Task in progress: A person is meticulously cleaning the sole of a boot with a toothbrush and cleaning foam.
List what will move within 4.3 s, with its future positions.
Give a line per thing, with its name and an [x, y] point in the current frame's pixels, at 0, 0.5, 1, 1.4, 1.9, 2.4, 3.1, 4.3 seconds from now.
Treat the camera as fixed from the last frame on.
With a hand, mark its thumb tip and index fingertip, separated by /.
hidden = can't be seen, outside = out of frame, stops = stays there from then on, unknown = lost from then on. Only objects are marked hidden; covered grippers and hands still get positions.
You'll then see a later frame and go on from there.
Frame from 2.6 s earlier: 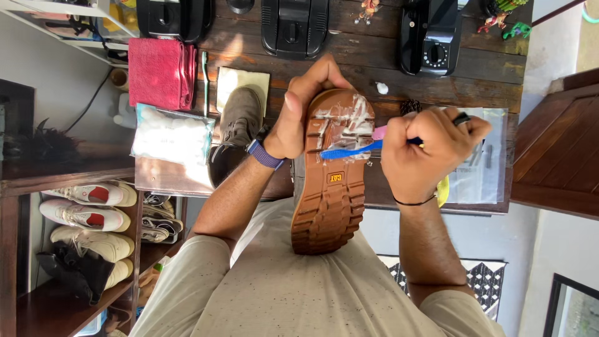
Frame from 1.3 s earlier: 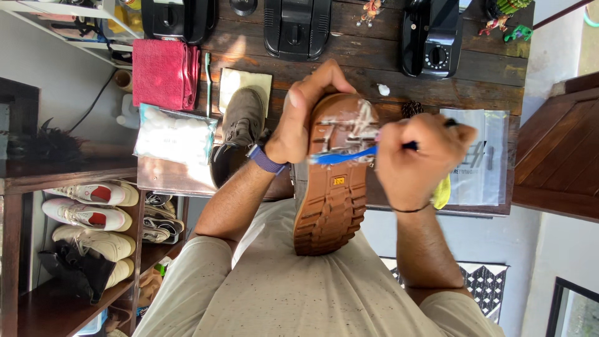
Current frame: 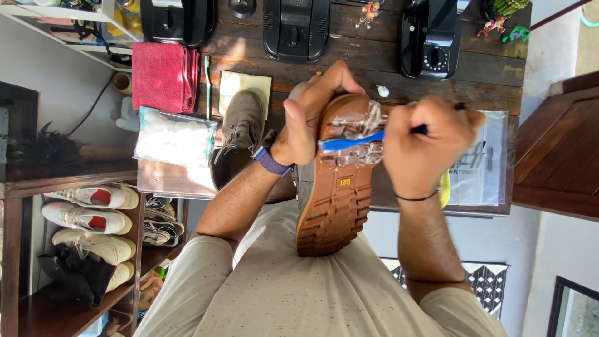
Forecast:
boot with brown rubber sole: [340, 177] [336, 178] [347, 188] [344, 188] [318, 173] [321, 173] [324, 178] [334, 185]
blue toothbrush: [371, 139] [371, 142] [361, 144] [345, 156] [363, 147] [355, 158] [380, 145] [368, 157]
left hand: [287, 109]/[355, 108] [280, 108]/[350, 108] [308, 101]/[353, 120] [328, 88]/[365, 99] [280, 87]/[320, 93] [281, 86]/[325, 96] [293, 92]/[336, 101] [311, 100]/[353, 113]
right hand: [413, 111]/[412, 138] [418, 114]/[417, 138] [364, 73]/[386, 106] [354, 80]/[365, 89] [393, 107]/[390, 135] [392, 132]/[385, 161] [418, 99]/[421, 137] [386, 87]/[400, 121]

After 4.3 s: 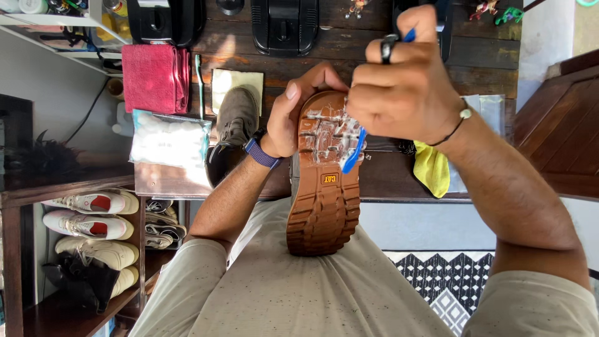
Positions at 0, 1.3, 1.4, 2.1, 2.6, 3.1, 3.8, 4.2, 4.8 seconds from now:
boot with brown rubber sole: [327, 173] [315, 165] [315, 166] [322, 167] stops
blue toothbrush: [360, 142] [368, 129] [359, 134] [380, 135] [382, 137] [377, 135] [373, 131] [381, 135] [386, 135]
left hand: [296, 86]/[342, 98] [272, 80]/[319, 86] [272, 81]/[318, 87] [287, 82]/[327, 90] [291, 83]/[330, 90] [295, 83]/[335, 91] [289, 81]/[330, 88] [282, 84]/[326, 88] [278, 88]/[326, 90]
right hand: [374, 68]/[390, 103] [406, 92]/[405, 124] [402, 101]/[399, 134] [425, 112]/[420, 140] [423, 114]/[420, 140] [419, 113]/[415, 140] [429, 105]/[419, 130] [424, 107]/[417, 132] [422, 109]/[424, 135]

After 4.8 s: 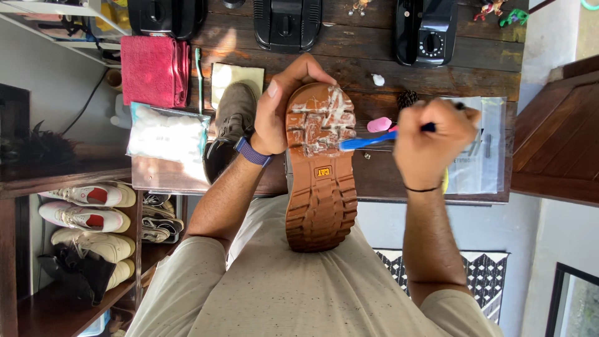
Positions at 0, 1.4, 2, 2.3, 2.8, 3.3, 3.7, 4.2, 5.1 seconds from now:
boot with brown rubber sole: [321, 168] [314, 164] [283, 156] [264, 163] [289, 165] [305, 158] [318, 157] [316, 153] [314, 150]
blue toothbrush: [386, 137] [360, 161] [397, 149] [358, 163] stops
foam pump bottle with white top: hidden hidden [321, 127] [321, 127] [320, 129] [375, 169] [357, 183] [350, 181] [348, 201]
left hand: [279, 86]/[328, 89] [269, 80]/[317, 85] [202, 82]/[255, 77] [167, 105]/[223, 90] [214, 85]/[263, 86] [255, 69]/[294, 81] [285, 64]/[321, 81] [283, 56]/[319, 76] [279, 57]/[311, 78]
right hand: [422, 111]/[424, 138] [401, 136]/[398, 158] [415, 139]/[408, 158] [360, 176]/[362, 175] [310, 136]/[327, 118] [374, 178]/[376, 137] [348, 190]/[344, 166] [354, 198]/[353, 169] [347, 226]/[345, 200]

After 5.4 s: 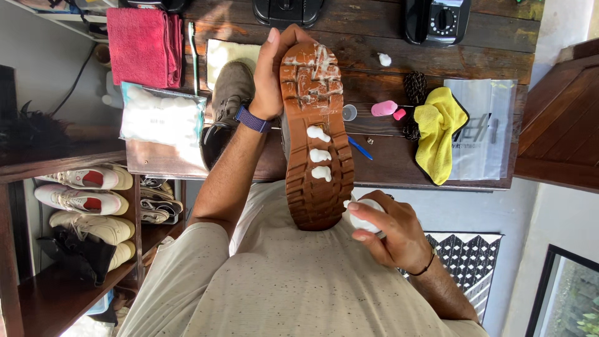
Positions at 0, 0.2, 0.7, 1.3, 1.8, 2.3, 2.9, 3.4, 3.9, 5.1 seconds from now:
boot with brown rubber sole: [315, 136] [316, 137] [313, 140] [300, 142] [311, 140] [315, 131] [323, 146] stops
blue toothbrush: [360, 149] [360, 149] hidden hidden [350, 141] [397, 125] [373, 128] [363, 134] [357, 138] [369, 136]
foam pump bottle with white top: [366, 215] [366, 219] [403, 141] [331, 88] stops
left hand: [276, 33]/[304, 59] [275, 34]/[305, 60] [277, 47]/[305, 61] [247, 54]/[301, 54] [261, 40]/[318, 55] outside/[328, 28] [286, 17]/[343, 50] [283, 25]/[341, 52] [284, 25]/[343, 51] [289, 28]/[346, 57]
right hand: [355, 231]/[353, 206] [356, 234]/[355, 209] [373, 148]/[402, 107] [322, 96]/[344, 61] [358, 147]/[356, 143] [402, 136]/[404, 127] [383, 131]/[378, 129] [374, 131]/[380, 134] [367, 135]/[380, 137] [370, 137]/[381, 134]

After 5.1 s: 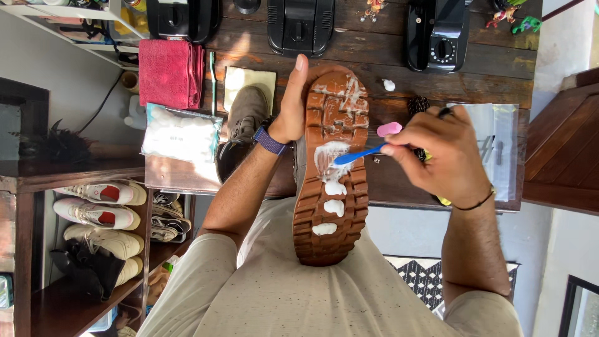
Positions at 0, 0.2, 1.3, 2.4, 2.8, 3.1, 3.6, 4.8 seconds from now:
boot with brown rubber sole: [330, 164] [331, 163] [326, 163] [301, 164] [298, 165] [298, 164] [298, 163] [306, 161]
blue toothbrush: [373, 151] [373, 139] [374, 149] [351, 198] [360, 211] [364, 216] [362, 211] [346, 184]
left hand: [302, 57]/[352, 81] [300, 56]/[353, 79] [285, 62]/[344, 79] [232, 77]/[281, 83] [228, 76]/[276, 82] [228, 75]/[274, 78] [231, 75]/[276, 82] [245, 65]/[295, 69]
right hand: [375, 152]/[385, 150] [375, 140]/[379, 148] [376, 156]/[385, 154] [359, 218]/[357, 205] [367, 231]/[365, 217] [370, 234]/[368, 223] [366, 228]/[366, 217] [356, 203]/[352, 193]

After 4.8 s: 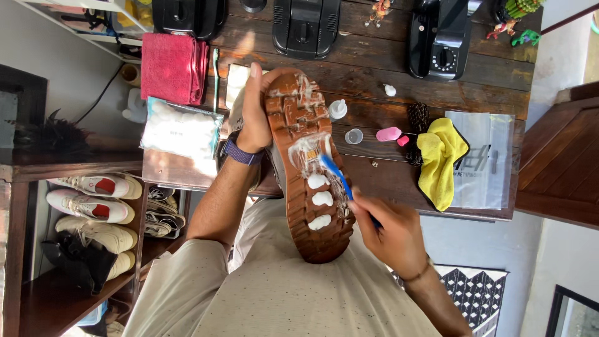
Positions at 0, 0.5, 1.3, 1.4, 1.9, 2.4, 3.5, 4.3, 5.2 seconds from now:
boot with brown rubber sole: [308, 162] [320, 165] [327, 167] [331, 166] [332, 166] [334, 168] [334, 170] [335, 172] [322, 165]
blue toothbrush: [346, 187] [384, 190] [384, 178] [372, 183] [368, 182] [355, 190] [352, 190] [340, 189] [364, 192]
left hand: [252, 65]/[301, 71] [279, 62]/[330, 81] [290, 65]/[345, 83] [297, 64]/[348, 83] [304, 65]/[350, 85] [305, 68]/[352, 86] [315, 66]/[359, 89] [320, 57]/[370, 89] [288, 62]/[338, 93]
right hand: [355, 206]/[352, 196] [395, 191]/[391, 185] [379, 181]/[396, 173] [375, 182]/[394, 179] [364, 186]/[384, 187] [359, 192]/[379, 193] [358, 185]/[370, 175] [345, 164]/[355, 167] [363, 194]/[371, 194]

